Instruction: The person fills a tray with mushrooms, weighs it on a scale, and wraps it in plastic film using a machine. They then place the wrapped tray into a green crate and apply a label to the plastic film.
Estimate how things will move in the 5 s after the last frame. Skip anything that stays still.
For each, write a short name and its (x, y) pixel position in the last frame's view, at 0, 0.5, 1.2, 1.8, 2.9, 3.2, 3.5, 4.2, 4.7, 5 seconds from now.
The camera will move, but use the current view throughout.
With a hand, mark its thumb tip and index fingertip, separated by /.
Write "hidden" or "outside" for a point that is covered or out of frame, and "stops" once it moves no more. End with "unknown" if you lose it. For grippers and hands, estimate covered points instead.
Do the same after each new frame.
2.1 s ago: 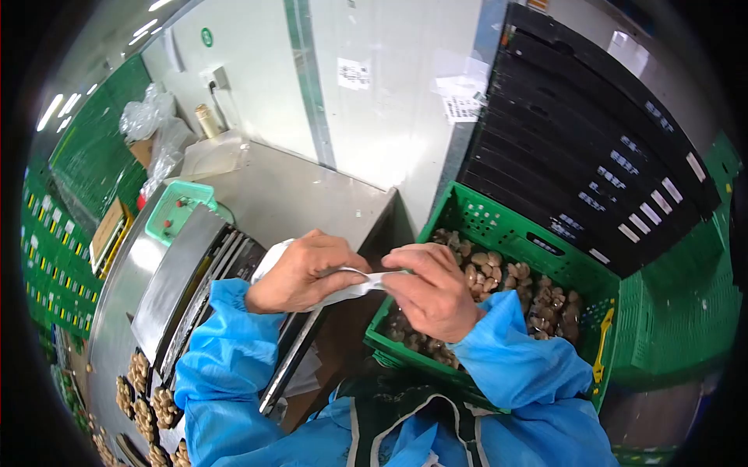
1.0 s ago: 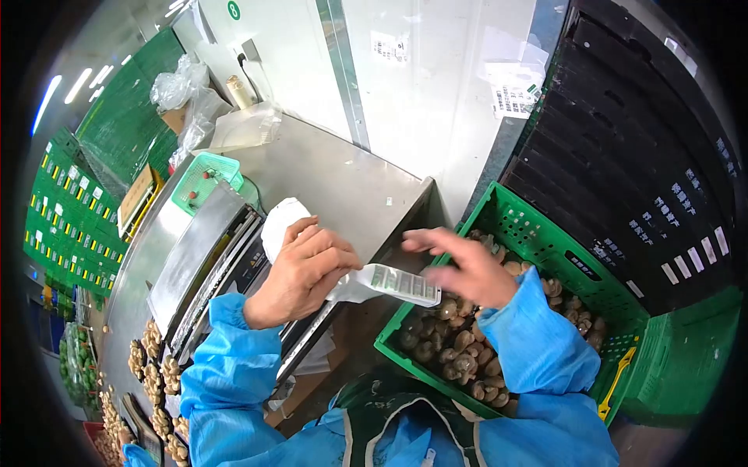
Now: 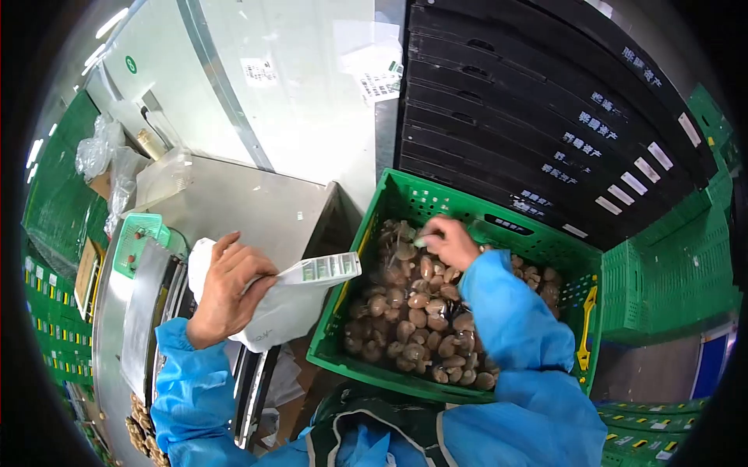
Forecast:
white label backing sheet: (278, 301) (270, 301) (270, 288) (273, 324) (247, 447) (233, 454) (266, 452) (436, 412) (441, 403) (429, 403)
small green and white label: (348, 264) (351, 258) (352, 291) (494, 254) hidden hidden hidden (494, 258) stops
small green and white label: (335, 266) (337, 263) (347, 287) (357, 307) outside outside (324, 466) (531, 272) (541, 285) (541, 285)
small green and white label: (323, 269) (328, 266) (329, 289) (331, 312) hidden hidden hidden (481, 400) (494, 376) (490, 380)
small green and white label: (310, 271) (315, 271) (313, 296) (312, 319) hidden hidden hidden (467, 399) (482, 375) (481, 381)
left hand: (271, 280)/(272, 276) (279, 283)/(286, 278) (322, 297)/(313, 289) (277, 325)/(279, 319) outside outside/(284, 465) (314, 465)/(312, 458) (438, 403)/(441, 398) (462, 380)/(462, 370) (471, 385)/(467, 379)
right hand: (422, 245)/(425, 242) (405, 247)/(403, 229) (347, 298)/(350, 289) (493, 254)/(493, 252) outside/(320, 461) (315, 464)/(301, 459) (345, 456)/(329, 447) (528, 267)/(529, 264) (502, 357)/(484, 344) (492, 379)/(483, 369)

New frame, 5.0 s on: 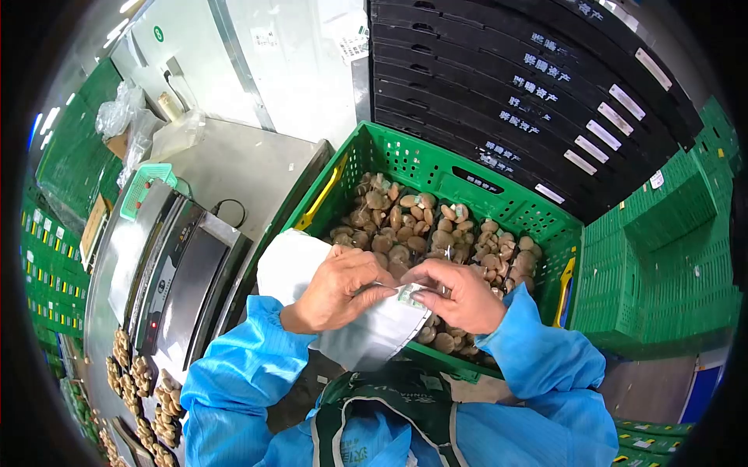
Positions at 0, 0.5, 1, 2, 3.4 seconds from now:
white label backing sheet: (345, 306) (361, 316) (354, 315) (348, 328) (276, 413)
small green and white label: (414, 297) (454, 288) (533, 238) hidden hidden
small green and white label: (403, 295) (438, 296) (432, 305) (355, 330) (355, 217)
left hand: (392, 297)/(387, 288) (410, 293)/(402, 289) (402, 302)/(403, 293) (324, 328)/(324, 323) (254, 416)/(254, 416)
right hand: (417, 298)/(407, 284) (472, 278)/(473, 271) (533, 246)/(533, 241) (369, 330)/(352, 327) (352, 222)/(352, 210)

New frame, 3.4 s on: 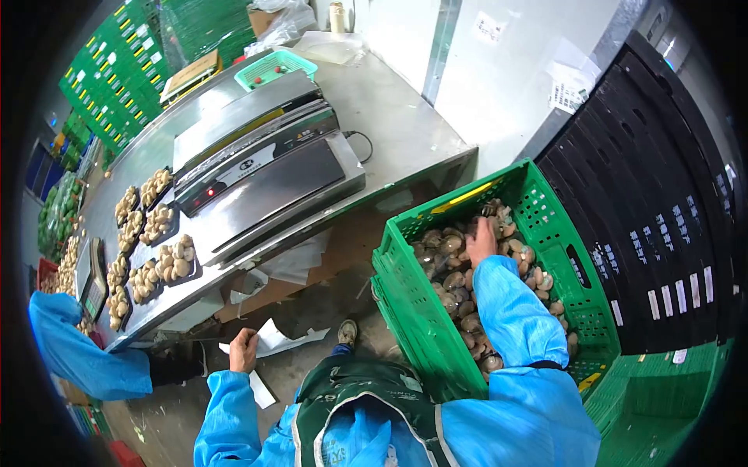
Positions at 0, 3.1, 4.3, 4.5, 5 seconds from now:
white label backing sheet: (269, 343) (266, 373) stops
black tray of mushrooms: (176, 259) (176, 259) (163, 258) (146, 234) (206, 122)
right hand: (468, 233)/(474, 223) (245, 338)/(245, 335) (189, 253)/(191, 245) (179, 231)/(178, 221) (241, 110)/(241, 103)

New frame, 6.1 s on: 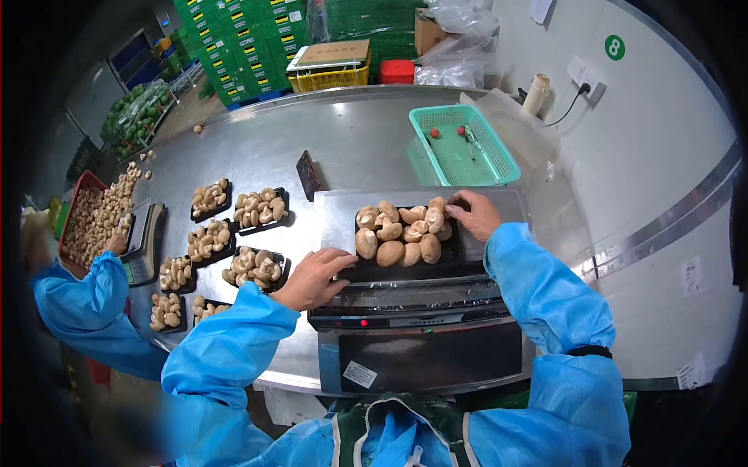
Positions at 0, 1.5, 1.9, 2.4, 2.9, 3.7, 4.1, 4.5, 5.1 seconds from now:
black tray of mushrooms: (406, 236) (405, 233) (411, 244) (405, 355) (423, 388) (425, 438) (404, 432) (448, 404) (500, 313)
clear plastic film: (411, 284) (403, 195) (408, 236) (412, 353) (433, 389) (426, 437) (405, 433) (454, 405) (501, 313)
left hand: (344, 283)/(355, 260) (336, 193)/(365, 176) (357, 228)/(372, 227) (340, 346)/(355, 348) (353, 358)/(348, 365) (401, 432)/(415, 424) (375, 417)/(390, 407) (412, 382)/(421, 391) (451, 282)/(488, 284)
right hand: (449, 208)/(450, 205) (471, 190)/(450, 172) (470, 229)/(459, 222) (482, 339)/(471, 337) (500, 385)/(494, 396) (476, 385)/(476, 371) (442, 455)/(427, 412) (476, 414)/(467, 394) (516, 346)/(507, 320)

